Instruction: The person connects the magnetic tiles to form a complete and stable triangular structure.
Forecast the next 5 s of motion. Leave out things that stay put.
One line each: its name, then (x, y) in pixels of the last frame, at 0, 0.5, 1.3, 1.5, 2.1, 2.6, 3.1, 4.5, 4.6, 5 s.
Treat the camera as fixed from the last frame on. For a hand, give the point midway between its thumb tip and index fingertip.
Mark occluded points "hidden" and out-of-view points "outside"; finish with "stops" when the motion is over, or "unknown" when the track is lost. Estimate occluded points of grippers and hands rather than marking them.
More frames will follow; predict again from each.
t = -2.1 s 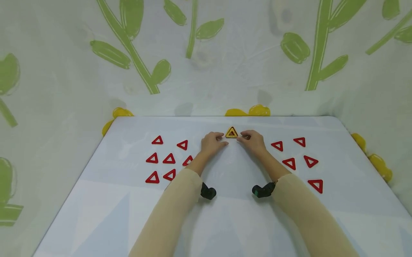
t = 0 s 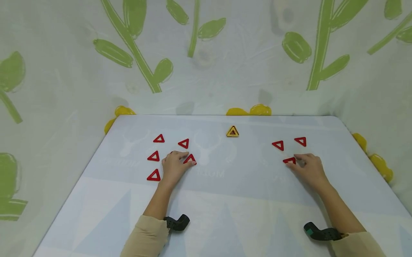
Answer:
red triangular magnetic tile: (190, 160) (192, 161) (199, 162) (201, 163) (207, 164) (211, 166) (218, 167) (227, 169) stops
red triangular magnetic tile: (290, 161) (288, 162) (279, 163) (276, 164) (262, 167) (256, 168) (250, 169) (239, 168) stops
left hand: (189, 158) (194, 161) (201, 163) (203, 164) (208, 164) (213, 165) (220, 166) (230, 168) stops
right hand: (291, 161) (289, 162) (281, 164) (277, 165) (263, 167) (257, 168) (251, 169) (239, 169) stops

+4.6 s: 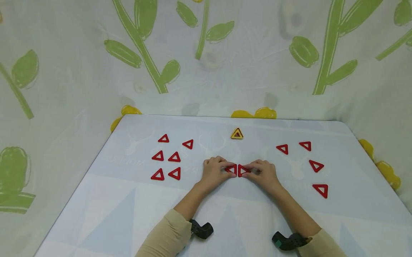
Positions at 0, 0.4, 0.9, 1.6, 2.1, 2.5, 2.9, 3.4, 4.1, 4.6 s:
red triangular magnetic tile: (175, 173) (175, 173) (175, 173) (175, 173) (175, 173) (176, 174) (179, 175) (187, 176) (201, 177) (208, 178)
left hand: (234, 170) (234, 170) (227, 172) (199, 170) (179, 171) (173, 174) (178, 175) (185, 177) (199, 178) (207, 180)

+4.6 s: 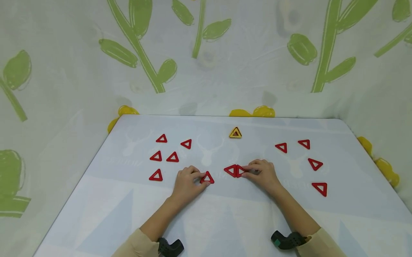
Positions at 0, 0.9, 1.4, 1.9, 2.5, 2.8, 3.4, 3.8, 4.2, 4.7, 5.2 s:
red triangular magnetic tile: (207, 178) (221, 178) (225, 177) stops
red triangular magnetic tile: (187, 144) (187, 144) (187, 144) (187, 144) (187, 144) (187, 144) (187, 144) (187, 144) (187, 144) (194, 145) (208, 148)
left hand: (206, 180) (219, 180) (223, 178) (224, 177) (217, 169) (205, 157) (188, 143) (185, 144) (184, 144) (191, 145) (205, 148)

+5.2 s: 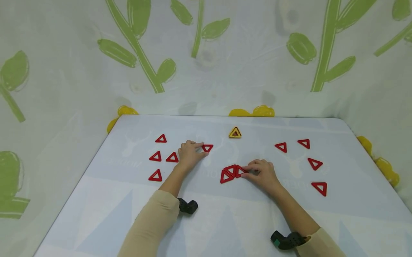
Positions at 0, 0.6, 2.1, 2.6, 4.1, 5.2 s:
red triangular magnetic tile: (226, 177) (226, 177) (233, 180) (235, 180) (235, 180) (241, 180)
red triangular magnetic tile: (207, 148) (221, 156) (227, 166) (227, 166) (233, 168) (233, 173)
left hand: (204, 148) (218, 155) (223, 166) (223, 167) (230, 170) (231, 173)

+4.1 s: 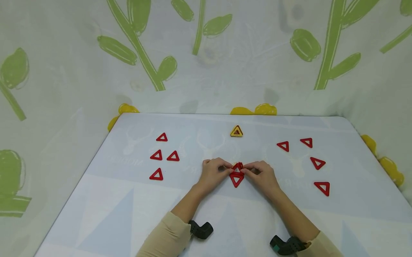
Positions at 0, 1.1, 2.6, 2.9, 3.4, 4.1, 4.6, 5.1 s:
red triangular magnetic tile: (237, 169) (239, 174) (235, 175) (235, 174) (235, 171) (236, 163) (237, 157) (237, 150)
red triangular magnetic tile: (240, 167) (242, 172) (238, 172) (238, 171) (238, 168) (239, 161) (239, 155) (239, 148)
red triangular magnetic tile: (237, 179) (242, 179) (239, 175) (239, 175) (235, 170) (236, 162) (237, 157) (237, 149)
red triangular magnetic tile: (235, 167) (235, 172) (234, 172) (234, 172) (233, 168) (234, 161) (235, 155) (235, 148)
left hand: (232, 169) (232, 172) (230, 175) (230, 175) (230, 173) (231, 165) (232, 159) (231, 152)
right hand: (241, 170) (237, 177) (241, 174) (239, 173) (240, 173) (240, 166) (240, 159) (239, 152)

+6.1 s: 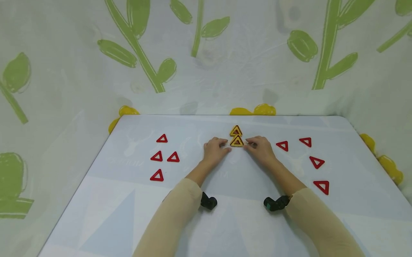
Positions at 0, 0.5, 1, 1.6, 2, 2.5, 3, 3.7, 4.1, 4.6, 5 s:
red triangular magnetic tile: (173, 158) (173, 158) (173, 158) (174, 157) (178, 157) (183, 158) (191, 160) (203, 163) (210, 165) (217, 168) (222, 169)
red triangular magnetic tile: (283, 146) (283, 146) (283, 146) (282, 145) (280, 147) (275, 152) (271, 157) (265, 163) (261, 165) (256, 167) (253, 169)
left hand: (229, 145) (210, 141) (182, 146) (174, 157) (178, 157) (185, 158) (193, 160) (205, 163) (212, 165) (219, 168) (224, 169)
right hand: (244, 144) (264, 143) (283, 141) (284, 145) (281, 147) (276, 153) (272, 158) (265, 164) (261, 166) (256, 169) (253, 170)

